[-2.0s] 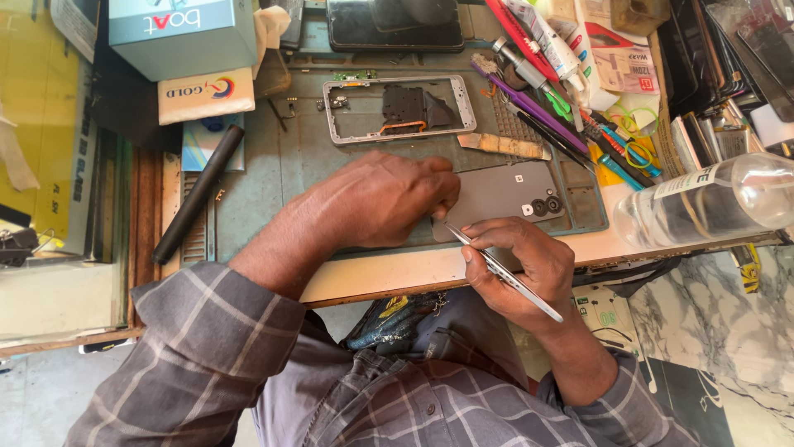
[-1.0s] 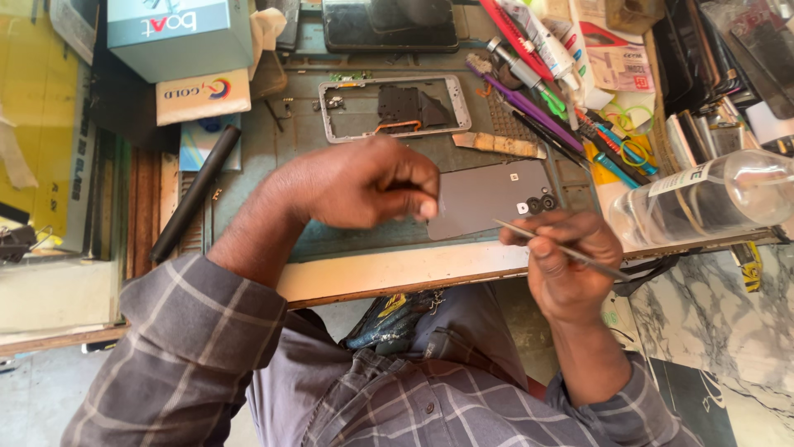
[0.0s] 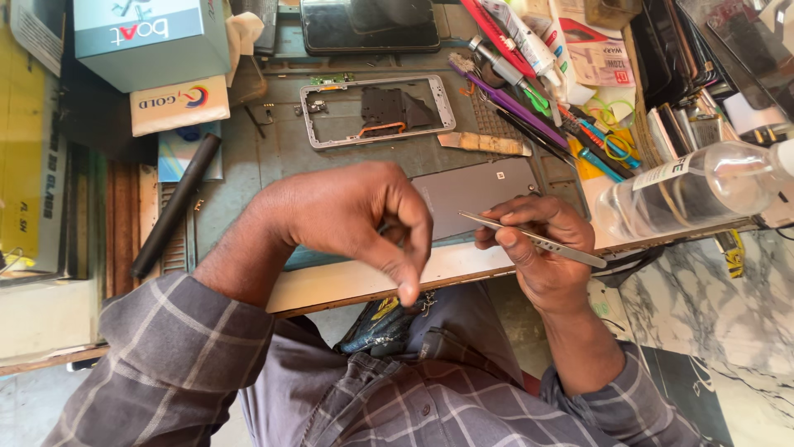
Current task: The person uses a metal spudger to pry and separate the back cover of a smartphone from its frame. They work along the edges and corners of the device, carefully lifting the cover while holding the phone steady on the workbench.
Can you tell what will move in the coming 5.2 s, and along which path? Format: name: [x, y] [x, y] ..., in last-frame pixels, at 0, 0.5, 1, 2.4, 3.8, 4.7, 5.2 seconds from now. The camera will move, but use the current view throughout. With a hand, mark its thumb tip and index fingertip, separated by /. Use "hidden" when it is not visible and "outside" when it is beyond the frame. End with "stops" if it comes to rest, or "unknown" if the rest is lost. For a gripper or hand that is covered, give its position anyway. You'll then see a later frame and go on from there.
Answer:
metal tweezers: [536, 240] [539, 237] [556, 238] [521, 245] [522, 245] [506, 249] [501, 249]
left hand: [414, 295]/[411, 284] [417, 282]/[428, 275] [407, 170]/[418, 157] [415, 205]/[419, 161] stops
right hand: [505, 238]/[509, 223] [508, 233]/[513, 217] [557, 234]/[529, 220] [479, 242]/[478, 231] [480, 239]/[479, 228] [469, 244]/[465, 229] [466, 250]/[462, 232]

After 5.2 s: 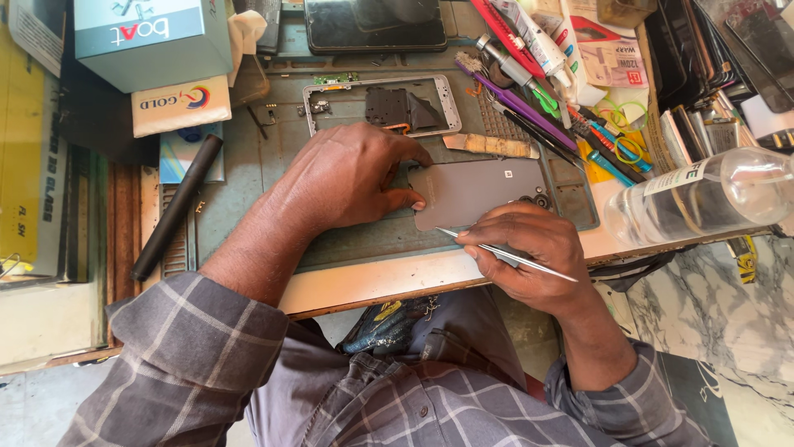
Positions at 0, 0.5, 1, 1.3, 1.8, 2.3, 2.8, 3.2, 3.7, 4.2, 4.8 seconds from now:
right hand: [471, 254]/[467, 237] [472, 255]/[464, 236] [472, 255]/[464, 236] [473, 255]/[467, 238] [472, 251]/[466, 235] [470, 253]/[465, 235] [468, 260]/[466, 241] [473, 253]/[462, 239] [475, 243]/[469, 238] stops

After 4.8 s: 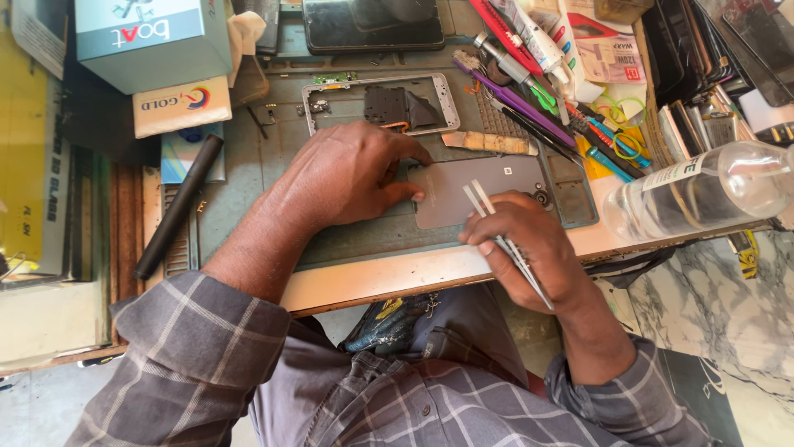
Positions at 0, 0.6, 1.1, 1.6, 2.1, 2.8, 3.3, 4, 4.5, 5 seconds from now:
metal tweezers: [511, 247] [538, 242] [510, 251] [493, 267] [487, 271] [482, 266] [486, 265] [492, 266] [489, 265] [485, 262]
left hand: [414, 195]/[421, 159] [419, 195]/[420, 165] [407, 187]/[415, 174] [410, 190]/[420, 171] [410, 190]/[416, 172] stops
right hand: [481, 242]/[475, 238] [513, 236]/[494, 189] [464, 237]/[462, 218] [451, 250]/[454, 240] [445, 249]/[453, 240] [443, 245]/[450, 236] [445, 244]/[452, 235] [448, 245]/[454, 235] [447, 242]/[454, 231] [444, 241]/[448, 229]

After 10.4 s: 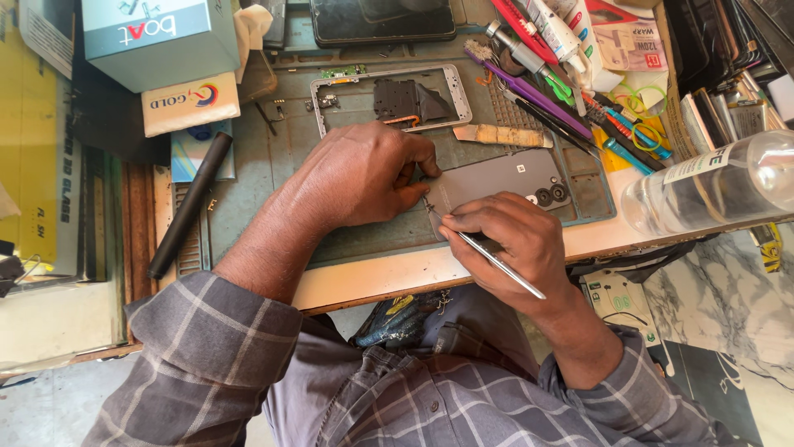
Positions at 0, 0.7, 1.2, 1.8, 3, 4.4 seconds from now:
metal tweezers: [491, 260] [495, 258] [493, 260] [491, 261] [540, 233] [388, 317]
grey smartphone back cover: [494, 190] [494, 191] [495, 190] [495, 190] [495, 185] [353, 219]
left hand: [416, 192]/[425, 171] [414, 193]/[424, 173] [419, 191]/[426, 171] [417, 191]/[425, 170] [442, 248]/[426, 237] [271, 264]/[248, 240]
right hand: [445, 234]/[455, 225] [445, 232]/[457, 225] [446, 233]/[456, 226] [447, 231]/[457, 225] [488, 221]/[497, 205] [338, 317]/[331, 305]

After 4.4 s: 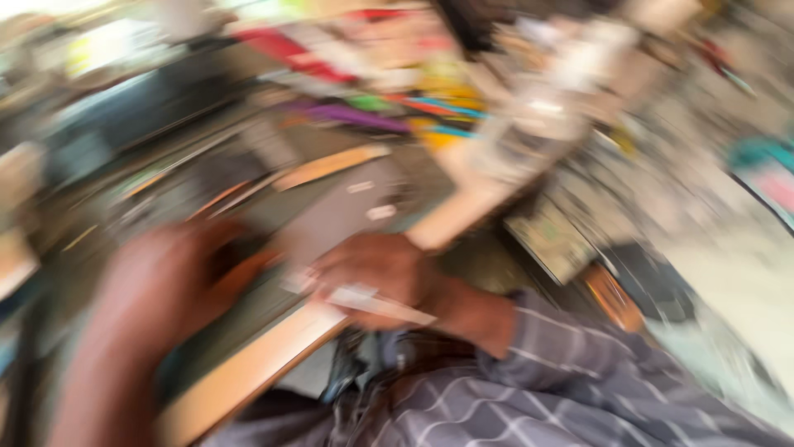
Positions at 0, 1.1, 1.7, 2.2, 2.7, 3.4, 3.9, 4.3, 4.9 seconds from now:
metal tweezers: [372, 304] hidden hidden hidden hidden hidden hidden [434, 264] [445, 331]
grey smartphone back cover: [341, 221] hidden hidden hidden hidden [413, 353] [404, 349] [352, 369] [336, 439]
left hand: [267, 265]/[246, 244] outside outside unknown
right hand: [326, 306]/[319, 294] outside unknown

